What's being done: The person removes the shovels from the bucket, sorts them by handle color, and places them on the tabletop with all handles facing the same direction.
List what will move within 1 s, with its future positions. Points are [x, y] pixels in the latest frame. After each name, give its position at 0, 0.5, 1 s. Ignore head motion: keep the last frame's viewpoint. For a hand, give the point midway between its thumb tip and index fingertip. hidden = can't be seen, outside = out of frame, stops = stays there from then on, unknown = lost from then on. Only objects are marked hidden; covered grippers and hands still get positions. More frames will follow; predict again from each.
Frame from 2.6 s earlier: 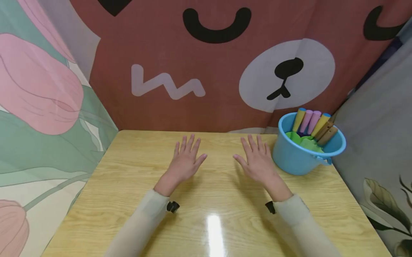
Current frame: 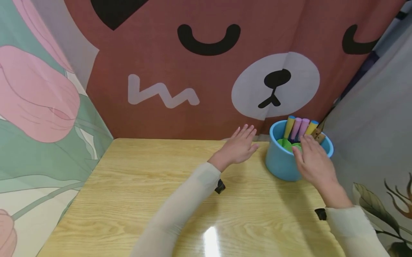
right hand: [300, 141] [313, 141] [321, 140]

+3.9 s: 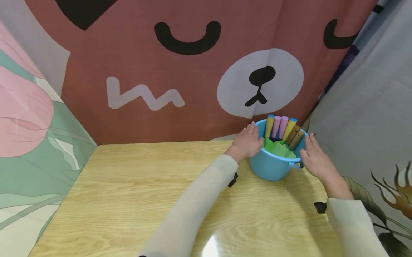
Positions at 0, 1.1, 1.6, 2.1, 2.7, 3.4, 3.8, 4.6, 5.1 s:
blue plastic bucket: hidden [266, 156] [262, 158] [258, 159] [251, 161] [244, 163] [240, 165] [234, 167] [231, 168]
light green shovel with wooden handle: hidden [280, 151] [276, 154] [271, 155] [265, 156] [258, 158] [254, 160] [247, 161] [244, 163]

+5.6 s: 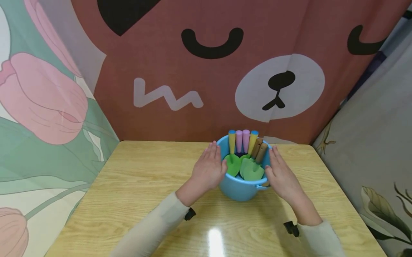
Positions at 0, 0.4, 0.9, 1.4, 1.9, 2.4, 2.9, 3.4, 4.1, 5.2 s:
blue plastic bucket: [242, 170] [238, 170] [236, 170] [232, 171] [229, 170] [223, 171] [219, 172] [215, 172] [209, 172] [201, 174]
light green shovel with wooden handle: [256, 165] [253, 165] [250, 165] [246, 165] [243, 165] [237, 165] [234, 165] [229, 165] [223, 166] [215, 166]

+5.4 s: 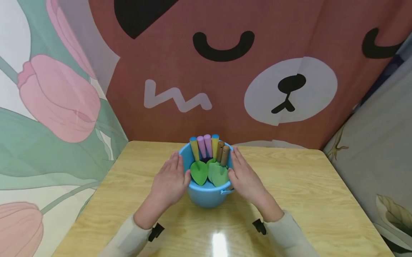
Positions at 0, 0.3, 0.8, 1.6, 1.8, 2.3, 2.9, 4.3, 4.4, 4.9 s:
blue plastic bucket: [207, 176] [206, 176] [203, 175] [198, 175] [197, 174] [193, 175] [188, 176] stops
light green shovel with wooden handle: [221, 168] [220, 169] [217, 168] [213, 168] [211, 167] [207, 167] [202, 167] stops
right hand: [232, 159] [230, 159] [227, 159] [222, 157] [221, 157] [216, 158] [211, 158] [208, 157] [208, 157] [206, 154]

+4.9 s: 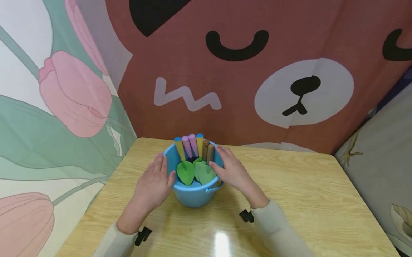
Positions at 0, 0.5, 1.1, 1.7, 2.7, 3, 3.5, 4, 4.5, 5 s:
right hand: [214, 155] [213, 149] [213, 147] [212, 147] [210, 149] [210, 147] [211, 142] [213, 139] [215, 137] [220, 134]

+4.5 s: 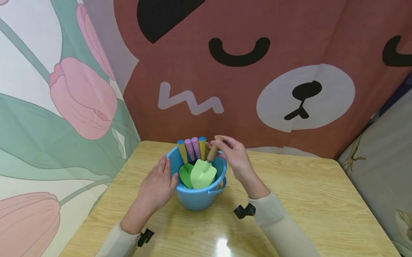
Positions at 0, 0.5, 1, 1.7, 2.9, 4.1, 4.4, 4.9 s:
light green shovel with wooden handle: [207, 166] [206, 162] [207, 161] [215, 154] [239, 149] [261, 150] [266, 150] [273, 150]
right hand: [217, 139] [222, 136] [227, 135] [239, 131] [265, 129] [290, 135] [296, 136] [305, 138]

